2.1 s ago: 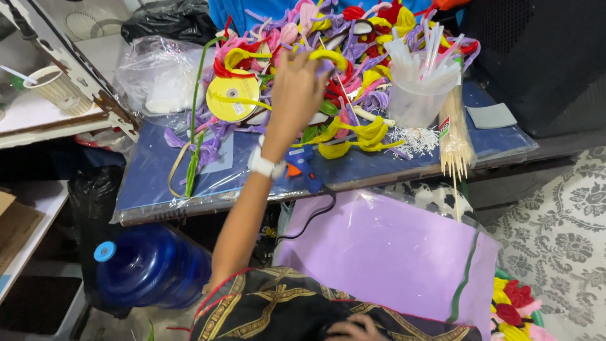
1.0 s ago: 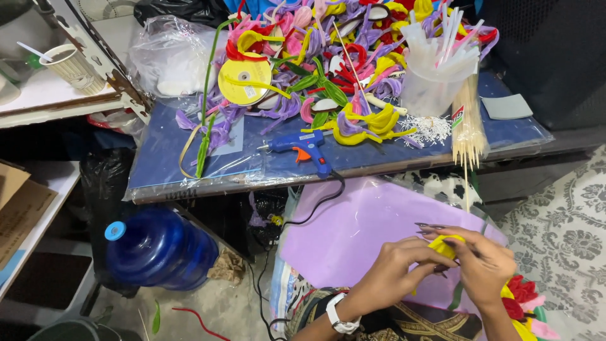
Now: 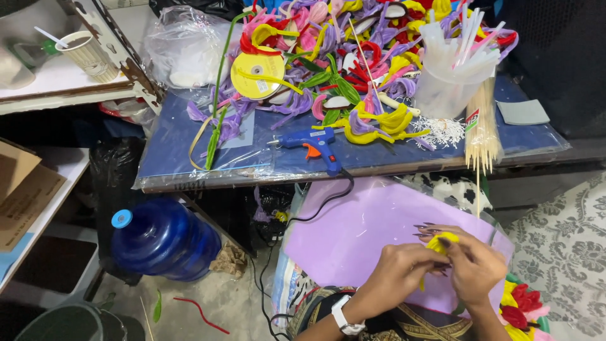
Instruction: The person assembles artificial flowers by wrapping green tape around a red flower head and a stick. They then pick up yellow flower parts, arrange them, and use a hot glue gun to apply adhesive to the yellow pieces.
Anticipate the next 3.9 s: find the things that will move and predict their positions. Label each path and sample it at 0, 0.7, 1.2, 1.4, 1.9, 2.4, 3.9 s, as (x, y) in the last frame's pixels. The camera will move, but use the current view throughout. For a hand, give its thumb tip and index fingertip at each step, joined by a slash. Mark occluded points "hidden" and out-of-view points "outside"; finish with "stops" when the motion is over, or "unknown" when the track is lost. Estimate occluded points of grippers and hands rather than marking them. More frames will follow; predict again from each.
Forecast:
yellow pipe-cleaner petal: (441, 242) (447, 126) hidden hidden hidden hidden (453, 133)
yellow pipe-cleaner petal: (394, 117) (394, 117) (394, 117) (394, 117) (394, 117) (405, 95) (433, 234)
purple pipe-cleaner petal: (360, 123) (360, 123) (347, 91) (342, 78) (327, 42) (332, 41) hidden
left hand: (433, 263)/(448, 261) (408, 233)/(419, 224) (363, 124)/(356, 125) (360, 118)/(354, 117) (351, 65)/(341, 44) (349, 102)/(348, 87) (432, 251)/(416, 249)
right hand: (448, 235)/(439, 231) (437, 124)/(445, 115) (433, 121)/(434, 120) (434, 104)/(437, 105) (400, 81)/(403, 59) (403, 112)/(399, 106) (438, 222)/(431, 220)

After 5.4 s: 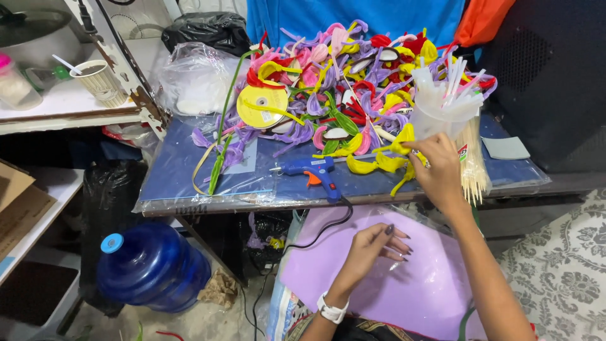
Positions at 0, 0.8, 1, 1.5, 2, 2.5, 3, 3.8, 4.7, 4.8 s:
yellow pipe-cleaner petal: (402, 140) (397, 236) (409, 232) (412, 235) (384, 200) (393, 198) (392, 171) (398, 160) stops
yellow pipe-cleaner petal: (389, 163) (389, 163) (389, 163) (389, 163) (389, 163) (389, 163) (389, 163) (442, 124) (452, 224) (448, 222)
left hand: (391, 228)/(405, 237) (401, 234)/(405, 244) (409, 248)/(410, 252) (413, 251)/(415, 262) (385, 206)/(398, 217) (391, 214)/(401, 215) (384, 191)/(401, 180) (389, 159)/(406, 148) (447, 239)/(456, 227) (444, 242)/(445, 238)
right hand: (409, 155)/(404, 144) (404, 233)/(394, 224) (416, 226)/(414, 221) (418, 224)/(413, 230) (419, 156)/(418, 142) (408, 156)/(409, 158) (400, 162)/(403, 157) (467, 144)/(465, 142) (463, 207)/(444, 212) (455, 210)/(444, 206)

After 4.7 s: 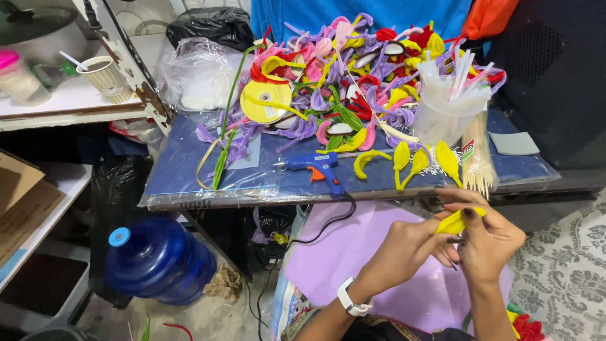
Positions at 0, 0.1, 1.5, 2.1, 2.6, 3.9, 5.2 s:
yellow pipe-cleaner petal: (454, 222) (451, 220) (384, 153) stops
yellow pipe-cleaner petal: (363, 161) (363, 161) (366, 135) (375, 200) (377, 221) (355, 223) (374, 257)
left hand: (450, 237)/(459, 225) (446, 240)/(448, 236) (351, 125)/(360, 119) (327, 193)/(350, 187) (381, 222)/(388, 224) (337, 211)/(354, 204) (355, 241)/(365, 236)
right hand: (467, 205)/(447, 210) (458, 207)/(447, 204) (412, 132)/(419, 119) (379, 185)/(371, 177) (377, 220)/(374, 206) (360, 161)/(362, 170) (395, 264)/(393, 256)

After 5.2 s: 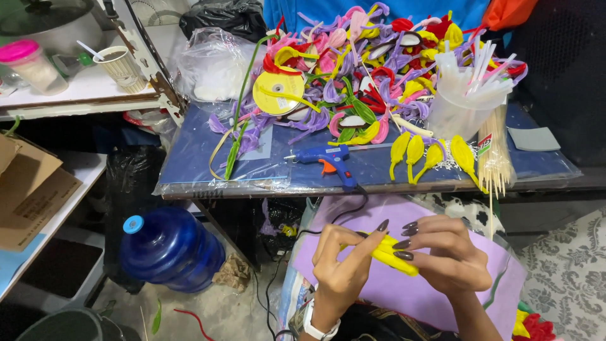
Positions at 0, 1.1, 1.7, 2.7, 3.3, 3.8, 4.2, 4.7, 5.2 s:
yellow pipe-cleaner petal: (390, 253) (391, 250) (369, 217) (358, 229) (373, 237) (383, 245) (360, 232) (365, 228) (356, 219)
left hand: (371, 235)/(382, 231) (391, 254)/(387, 250) (363, 224)/(366, 208) (348, 227)/(356, 225) (364, 232)/(371, 229) (374, 235)/(380, 236) (352, 222)/(355, 222) (374, 230)/(369, 223) (373, 222)/(368, 216)
right hand: (412, 260)/(410, 252) (399, 235)/(396, 229) (378, 234)/(374, 228) (366, 244)/(364, 247) (368, 245)/(361, 240) (363, 251)/(373, 259) (368, 266)/(362, 251) (376, 245)/(373, 236) (378, 242)/(380, 229)

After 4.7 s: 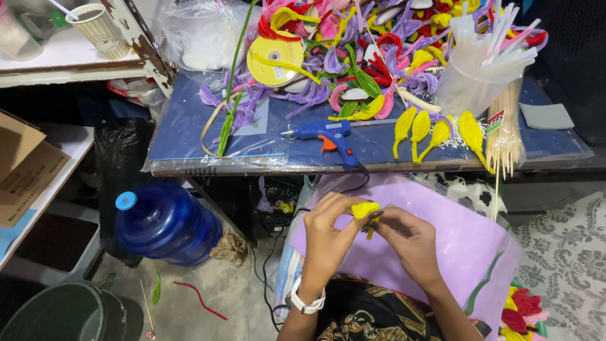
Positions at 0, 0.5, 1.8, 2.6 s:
yellow pipe-cleaner petal: (365, 209) (355, 200) (344, 200) (344, 198)
right hand: (375, 226)/(372, 217) (378, 224)/(380, 211) (387, 222)/(382, 216) (381, 240)/(377, 240)

